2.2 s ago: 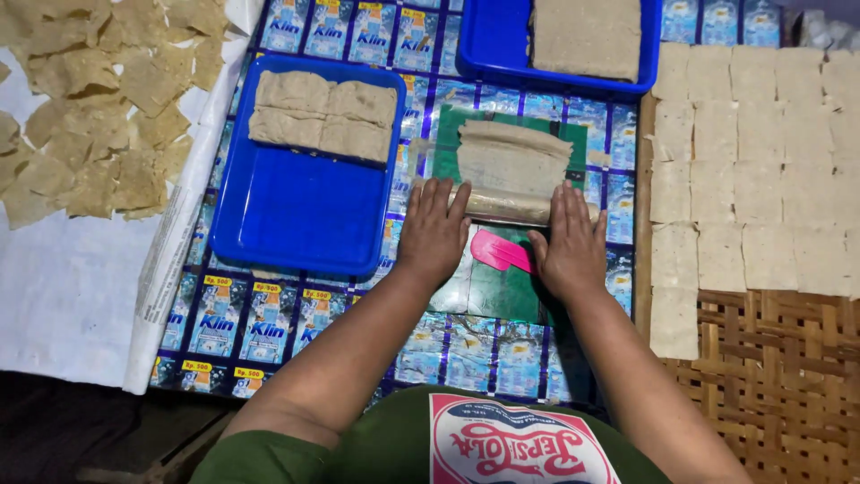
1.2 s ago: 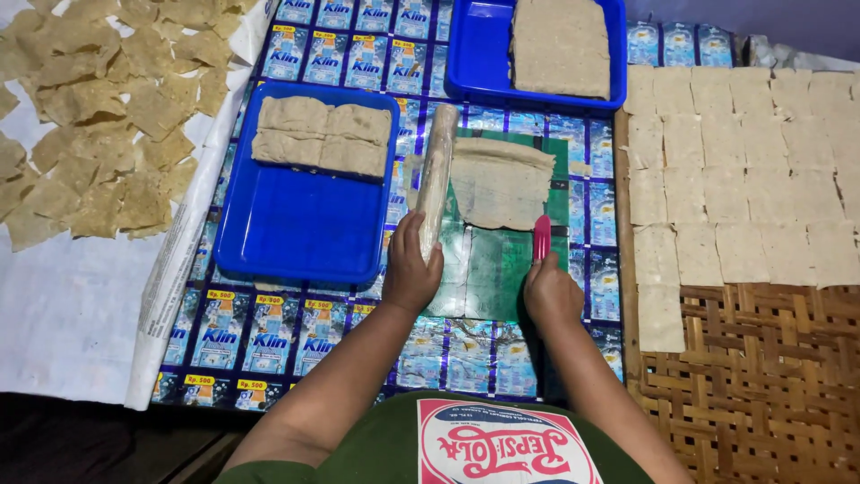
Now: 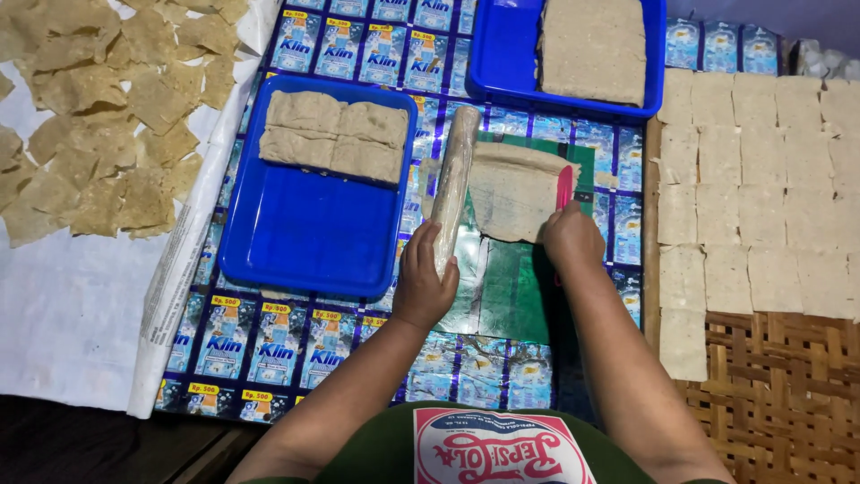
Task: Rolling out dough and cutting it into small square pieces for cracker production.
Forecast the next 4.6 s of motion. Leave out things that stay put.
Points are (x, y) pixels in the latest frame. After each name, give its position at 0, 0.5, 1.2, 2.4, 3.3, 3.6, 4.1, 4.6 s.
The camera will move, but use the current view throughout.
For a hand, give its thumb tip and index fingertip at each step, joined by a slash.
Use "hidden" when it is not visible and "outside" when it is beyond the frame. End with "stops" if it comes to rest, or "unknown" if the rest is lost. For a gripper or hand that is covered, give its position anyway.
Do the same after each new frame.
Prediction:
pink plastic spatula: (564, 199) (495, 251) (496, 215) (612, 200) (531, 189) (567, 204) (596, 240) (524, 230)
right hand: (559, 211)/(567, 217) (490, 265)/(504, 263) (489, 225)/(504, 225) (603, 203)/(606, 203) (526, 194)/(527, 191) (566, 211)/(566, 203) (598, 245)/(595, 240) (521, 238)/(524, 235)

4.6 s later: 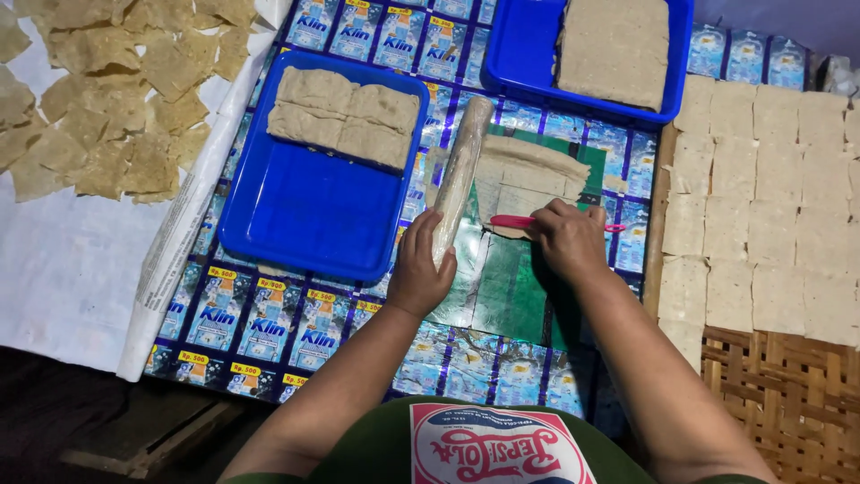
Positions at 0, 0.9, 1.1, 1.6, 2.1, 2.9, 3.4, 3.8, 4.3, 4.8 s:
pink plastic spatula: (537, 223) (603, 237) (610, 214) (549, 237) (601, 218) (588, 239) (564, 276) (595, 248) (612, 224) (610, 251)
cut square of dough: hidden hidden hidden hidden hidden (532, 207) (532, 207) (532, 207) (536, 188) (509, 167)
left hand: (451, 250)/(436, 213) (451, 252)/(438, 213) (452, 252)/(439, 215) (452, 250)/(439, 212) (452, 250)/(439, 213) (453, 249)/(440, 212) (452, 243)/(441, 211) (528, 246)/(521, 199) (537, 194)/(532, 189) (519, 170)/(508, 162)
right hand: (533, 231)/(537, 228) (599, 234)/(606, 226) (612, 218)/(613, 204) (563, 257)/(564, 243) (602, 235)/(605, 226) (586, 242)/(592, 239) (567, 288)/(552, 259) (584, 245)/(579, 236) (603, 224)/(586, 213) (561, 224)/(563, 210)

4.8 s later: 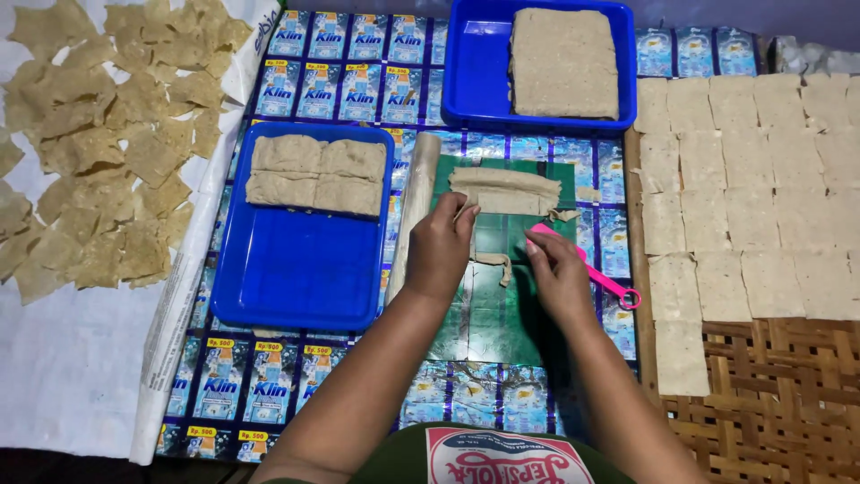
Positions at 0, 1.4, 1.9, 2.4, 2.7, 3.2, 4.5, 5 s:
pink plastic spatula: (583, 266) (593, 247) stops
cut square of dough: (468, 204) (748, 325) (756, 344) (756, 343) (756, 342) (762, 303) stops
woven bamboo drying tray: (770, 320) (770, 320) (770, 320) (770, 320) (770, 320) (770, 320) outside outside
left hand: (475, 207)/(464, 201) (605, 358)/(605, 354) (606, 362)/(608, 358) (605, 367)/(607, 364) (609, 363)/(603, 358) (634, 354)/(637, 363) (671, 347)/(656, 305) (664, 329)/(653, 286)
right hand: (530, 248)/(531, 234) (770, 350)/(776, 325) (775, 379)/(787, 349) (767, 376)/(784, 351) (782, 382)/(807, 365) (849, 389)/(850, 376) outside outside

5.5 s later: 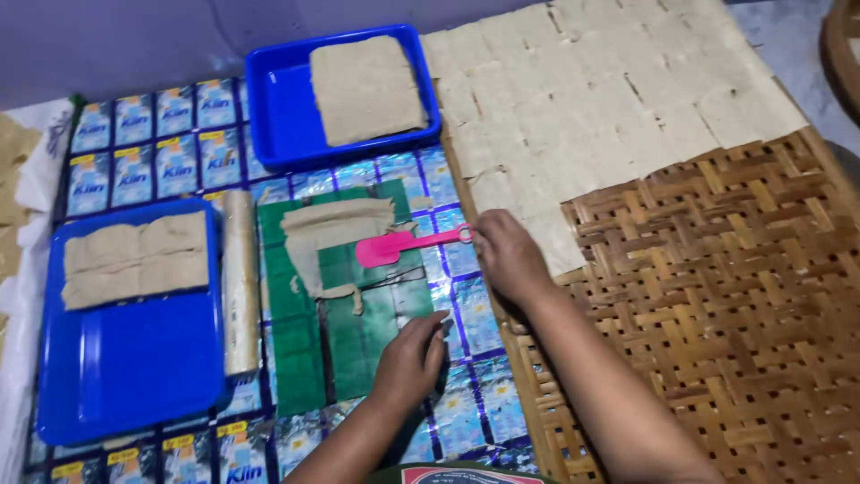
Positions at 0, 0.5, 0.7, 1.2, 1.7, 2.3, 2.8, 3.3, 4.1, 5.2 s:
pink plastic spatula: (413, 243) (412, 238) (427, 246) (362, 226) (382, 269) (392, 249) (386, 297) (344, 233) (290, 270) (364, 220)
left hand: (440, 337)/(442, 314) (313, 354)/(309, 328) (315, 353)/(303, 325) (316, 357)/(302, 328) (314, 354)/(298, 325) (312, 352)/(294, 323) (318, 351)/(295, 320) (317, 352)/(292, 320) (292, 361)/(270, 321) (346, 227)/(323, 188)
right hand: (482, 237)/(476, 226) (419, 267)/(420, 251) (428, 268)/(432, 252) (373, 260)/(370, 228) (410, 260)/(389, 264) (416, 260)/(405, 245) (398, 301)/(403, 298) (371, 249)/(361, 231) (298, 307)/(293, 266) (395, 246)/(372, 225)

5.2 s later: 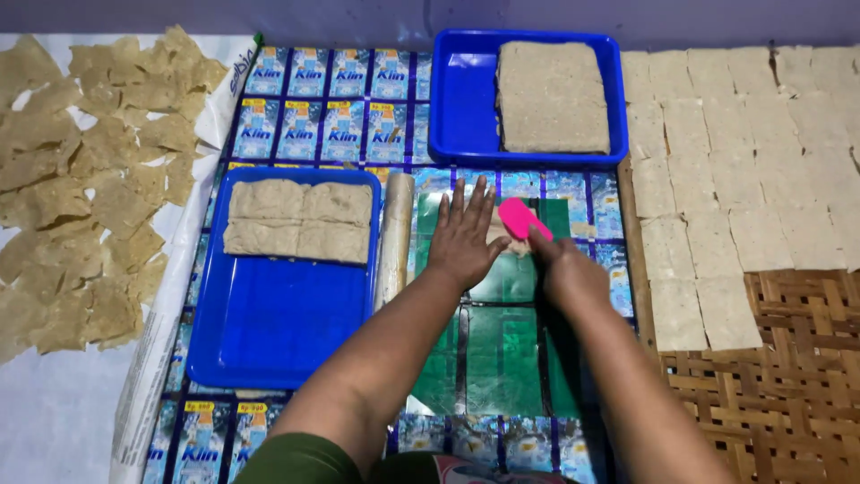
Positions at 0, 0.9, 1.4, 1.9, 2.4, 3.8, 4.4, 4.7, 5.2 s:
plastic-wrapped rolling pin: (394, 245) (394, 245) (392, 245) (400, 227) (431, 272) (488, 237) (489, 248) (484, 255) (483, 264)
pink plastic spatula: (533, 229) (544, 251) (482, 249) (531, 235) (616, 281) stops
sheet of dough: (503, 226) (495, 227) (483, 234) stops
left hand: (510, 231)/(494, 183) (457, 258)/(485, 238) (408, 285)/(384, 242) (400, 261)/(384, 232) (412, 314)/(409, 264) (448, 202)/(441, 168) (453, 244)/(441, 210) (445, 271)/(437, 240) (448, 280)/(437, 245)
right hand: (551, 262)/(530, 233) (581, 274)/(547, 246) (511, 291)/(481, 252) (551, 278)/(531, 240) (552, 245)/(555, 231) (530, 198)/(526, 168) (525, 227)/(536, 200) (521, 250)/(535, 221) (515, 264)/(540, 228)

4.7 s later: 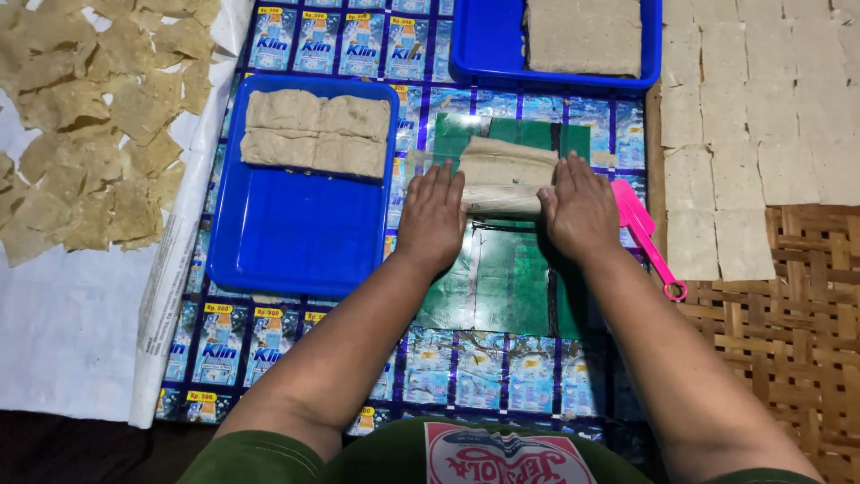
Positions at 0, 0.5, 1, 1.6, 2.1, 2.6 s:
plastic-wrapped rolling pin: (503, 200) (501, 209) (506, 163) (505, 185) (508, 178) (508, 151)
left hand: (463, 207)/(458, 173) (465, 215)/(457, 178) (470, 117)/(459, 81) (463, 167)/(451, 129) (467, 153)/(453, 112) (466, 110)/(453, 60)
right hand: (545, 191)/(563, 162) (537, 205)/(567, 169) (537, 107)/(558, 70) (539, 157)/(558, 121) (542, 140)/(562, 99) (535, 94)/(557, 55)

